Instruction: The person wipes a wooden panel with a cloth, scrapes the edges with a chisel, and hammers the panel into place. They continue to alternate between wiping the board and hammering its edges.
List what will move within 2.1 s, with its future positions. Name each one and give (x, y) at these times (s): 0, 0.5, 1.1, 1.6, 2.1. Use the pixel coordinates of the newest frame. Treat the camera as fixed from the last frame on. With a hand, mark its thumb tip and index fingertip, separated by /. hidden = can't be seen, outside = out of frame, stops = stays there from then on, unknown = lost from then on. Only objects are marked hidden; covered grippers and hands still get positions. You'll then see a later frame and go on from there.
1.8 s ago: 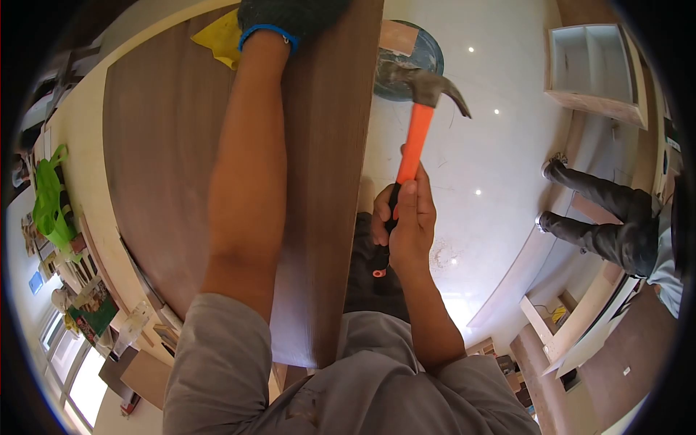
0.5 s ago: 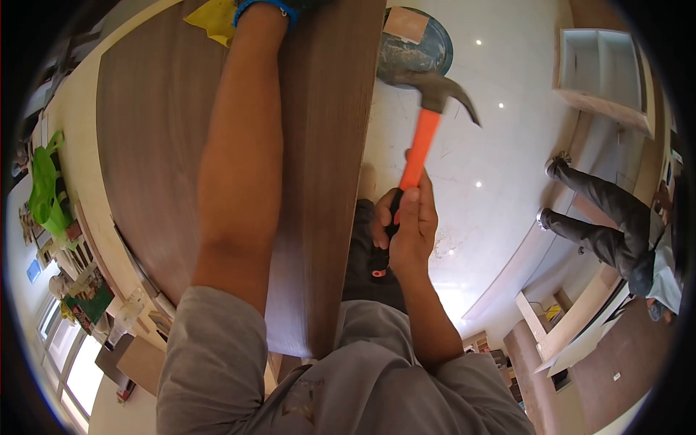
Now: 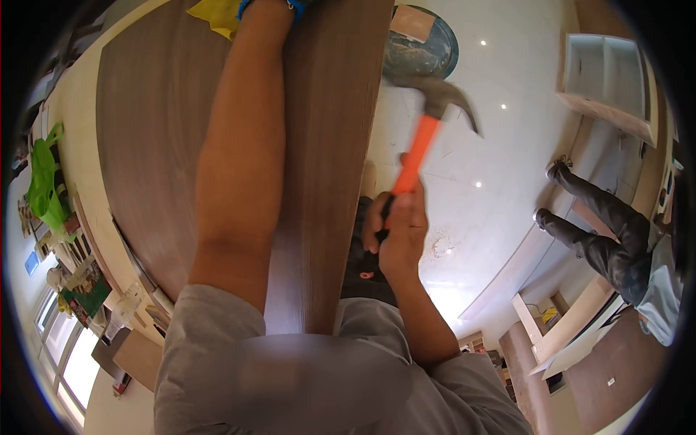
claw hammer with orange and black handle: (419, 150) (421, 137) (423, 121) (424, 87) (445, 72)

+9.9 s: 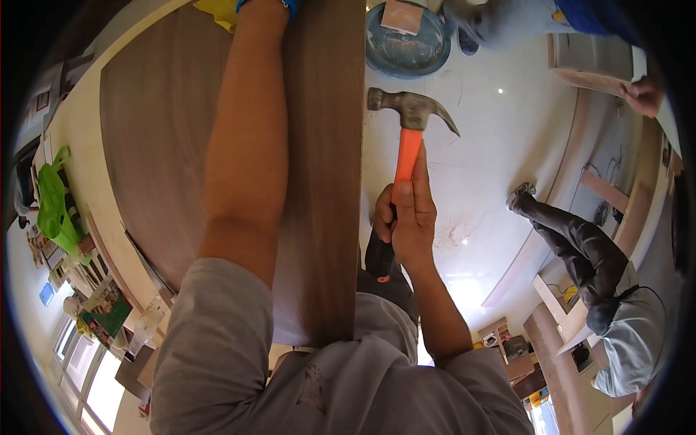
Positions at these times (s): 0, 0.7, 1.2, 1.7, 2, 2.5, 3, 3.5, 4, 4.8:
claw hammer with orange and black handle: (408, 159) (406, 177) (425, 228) (435, 263) (438, 276) (406, 301) (405, 258) (388, 254) (391, 292) (386, 316)
yellow cloth: (219, 11) (221, 10) (226, 4) (282, 282) (281, 281) (226, 218) (227, 226) (225, 228) (222, 225) (221, 219)
left hand: outside outside outside (382, 270)/(378, 238) (388, 259)/(383, 223) (327, 138)/(303, 91) (318, 144)/(297, 98) (318, 148)/(299, 103) stops
right hand: (411, 180)/(420, 144) (410, 194)/(420, 158) (421, 244)/(434, 213) (429, 279)/(445, 245) (432, 288)/(445, 258) (409, 311)/(416, 282) (394, 273)/(408, 233) (392, 266)/(402, 227) (383, 306)/(394, 274) (382, 328)/(394, 299)

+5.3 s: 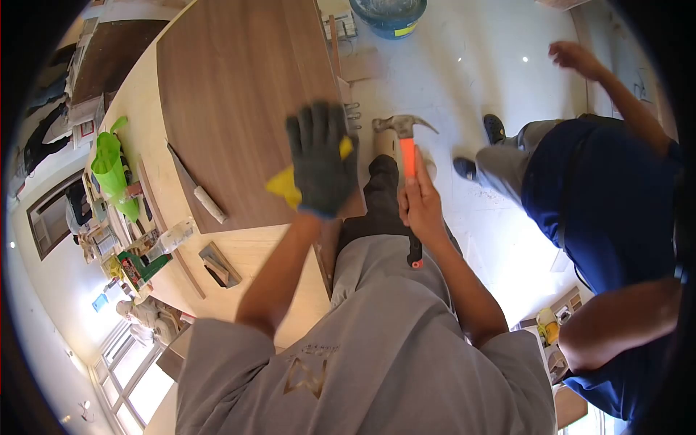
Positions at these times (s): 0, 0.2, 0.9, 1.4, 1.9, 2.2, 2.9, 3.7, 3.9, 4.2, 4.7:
claw hammer with orange and black handle: (409, 166) (399, 191) (399, 227) (394, 236) (470, 150) (491, 89) outside outside outside outside outside
yellow cloth: (285, 184) (270, 202) (264, 204) (264, 204) (297, 227) (299, 132) outside outside outside (298, 27) (389, 83)
left hand: (345, 128)/(333, 99) (321, 150)/(310, 123) (314, 143)/(298, 119) (311, 145)/(289, 122) (358, 180)/(329, 151) (350, 64)/(315, 40) outside outside outside (276, 18)/(259, 26) (389, 79)/(364, 86)
right hand: (409, 180)/(414, 151) (398, 201)/(404, 171) (399, 240)/(408, 211) (395, 244)/(401, 216) (464, 157)/(466, 132) (490, 92)/(487, 78) outside outside outside outside outside

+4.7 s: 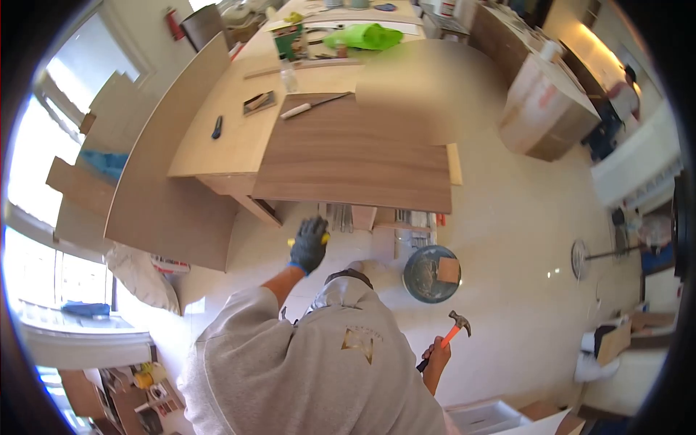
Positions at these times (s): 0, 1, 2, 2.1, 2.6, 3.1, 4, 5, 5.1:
claw hammer with orange and black handle: (448, 337) (464, 222) (430, 281) (434, 294) (426, 289) (409, 258) (397, 268) (385, 268) (403, 263)
yellow cloth: (324, 238) (288, 229) (369, 178) (346, 183) (362, 210) (381, 161) stops
brown wooden panel: (353, 154) (352, 150) (395, 165) stops
left hand: (326, 239)/(325, 225) (294, 199)/(299, 210) (373, 179)/(375, 166) (396, 191)/(399, 176) (397, 235)/(409, 225) (430, 172)/(435, 161) stops
right hand: (436, 335)/(435, 336) (449, 220)/(456, 222) (423, 276)/(420, 280) (430, 287)/(424, 291) (428, 287)/(419, 283) (413, 260)/(421, 256) (396, 268)/(404, 263) (387, 269)/(395, 267) (403, 262)/(410, 260)

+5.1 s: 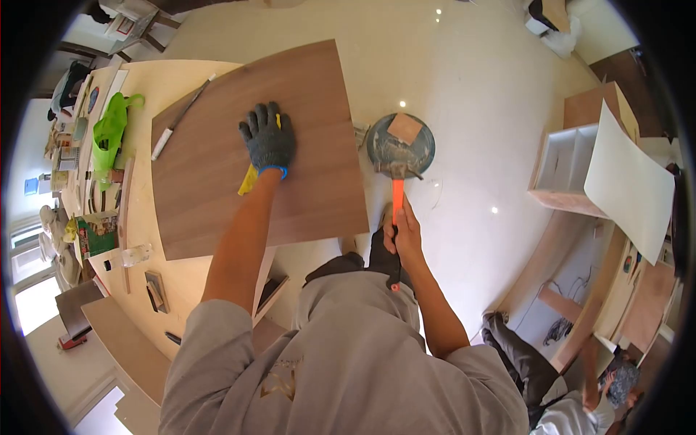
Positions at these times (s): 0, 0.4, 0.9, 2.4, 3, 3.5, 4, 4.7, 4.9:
claw hammer with orange and black handle: (398, 206) (378, 81) (369, 66) (365, 84) (379, 117) (369, 118) (369, 109) (382, 133) (382, 140)
right hand: (398, 208)/(396, 191) (380, 78)/(375, 69) (368, 62)/(366, 56) (367, 79)/(361, 73) (380, 115)/(375, 105) (375, 113)/(369, 103) (372, 103)/(365, 95) (381, 132)/(375, 122) (383, 139)/(377, 127)

